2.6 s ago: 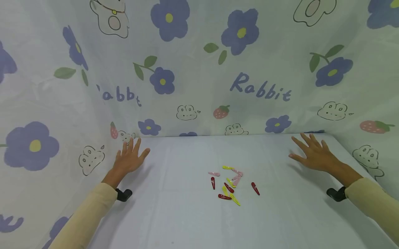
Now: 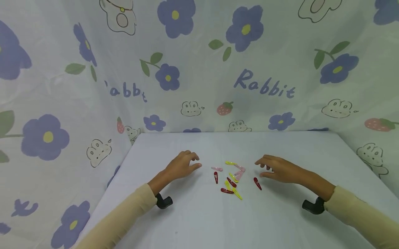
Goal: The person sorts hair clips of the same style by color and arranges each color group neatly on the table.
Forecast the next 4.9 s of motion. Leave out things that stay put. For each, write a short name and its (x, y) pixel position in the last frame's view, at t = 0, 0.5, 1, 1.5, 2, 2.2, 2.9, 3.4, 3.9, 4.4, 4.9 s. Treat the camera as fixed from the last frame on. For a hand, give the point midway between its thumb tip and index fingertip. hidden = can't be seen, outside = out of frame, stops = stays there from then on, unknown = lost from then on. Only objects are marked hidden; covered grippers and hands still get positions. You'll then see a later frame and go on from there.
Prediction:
red hair clip: (216, 177) (216, 177) (216, 176) (216, 176) (217, 176) (217, 177) (205, 166) (195, 164) (192, 165) stops
red hair clip: (257, 183) (257, 183) (257, 182) (257, 182) (259, 181) (259, 182) (256, 180) (239, 170) (221, 161) (207, 158) (199, 158)
left hand: (196, 165) (209, 171) (214, 177) (214, 179) (216, 178) (216, 177) (203, 164) (192, 162) (190, 163) stops
right hand: (257, 173) (254, 178) (252, 185) (254, 186) (255, 185) (255, 184) (250, 178) (233, 170) (215, 164) (201, 161) (193, 161)

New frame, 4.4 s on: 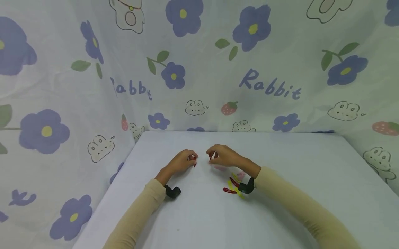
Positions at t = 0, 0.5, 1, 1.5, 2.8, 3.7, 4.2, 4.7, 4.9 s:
red hair clip: (210, 157) (203, 157) (199, 160) (197, 159) stops
right hand: (204, 160) (197, 160) (193, 165) (191, 162) (190, 162) (193, 156) (208, 160) (228, 177) (232, 180)

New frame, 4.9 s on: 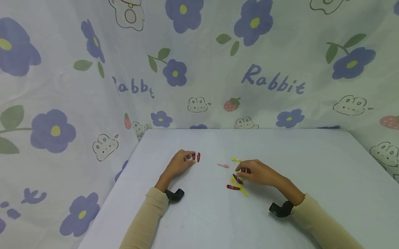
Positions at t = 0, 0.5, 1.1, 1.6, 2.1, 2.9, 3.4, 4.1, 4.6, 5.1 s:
red hair clip: (238, 179) (238, 179) (237, 178) (235, 180) (236, 181) (236, 170) (237, 161) (234, 159) (228, 155) (221, 152)
right hand: (235, 177) (239, 180) (237, 184) (237, 185) (238, 186) (237, 173) (236, 164) (228, 158) (223, 155) (215, 155)

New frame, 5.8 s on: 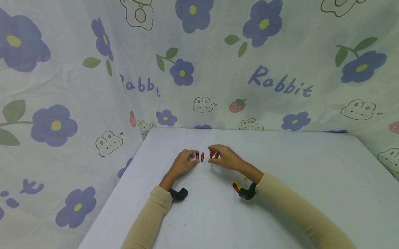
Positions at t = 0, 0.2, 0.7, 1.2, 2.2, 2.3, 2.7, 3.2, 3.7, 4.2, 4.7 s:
right hand: (205, 156) (202, 157) (202, 161) (203, 161) (202, 159) (202, 159) (202, 159) (204, 156) (222, 164) (230, 189) (232, 191)

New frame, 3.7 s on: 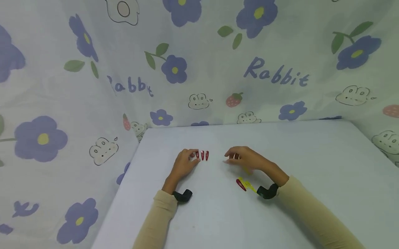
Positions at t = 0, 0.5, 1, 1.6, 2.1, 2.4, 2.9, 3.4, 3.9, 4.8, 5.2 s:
red hair clip: (241, 185) (241, 185) (240, 184) (242, 182) (240, 178) (241, 173) (241, 171) (238, 168) (237, 167) (232, 168) (227, 159)
right hand: (223, 162) (233, 186) (236, 188) (237, 186) (236, 178) (233, 171) (233, 168) (232, 170) (232, 169) (227, 171) (221, 162)

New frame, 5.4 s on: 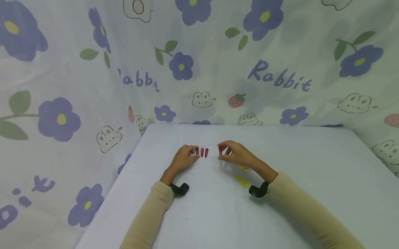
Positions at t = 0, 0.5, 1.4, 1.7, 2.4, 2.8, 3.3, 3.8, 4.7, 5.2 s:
red hair clip: (221, 150) (211, 151) stops
right hand: (215, 154) (205, 154) (205, 156) (205, 156) (204, 155) (205, 156) (206, 151) (214, 150) (237, 157) (238, 159)

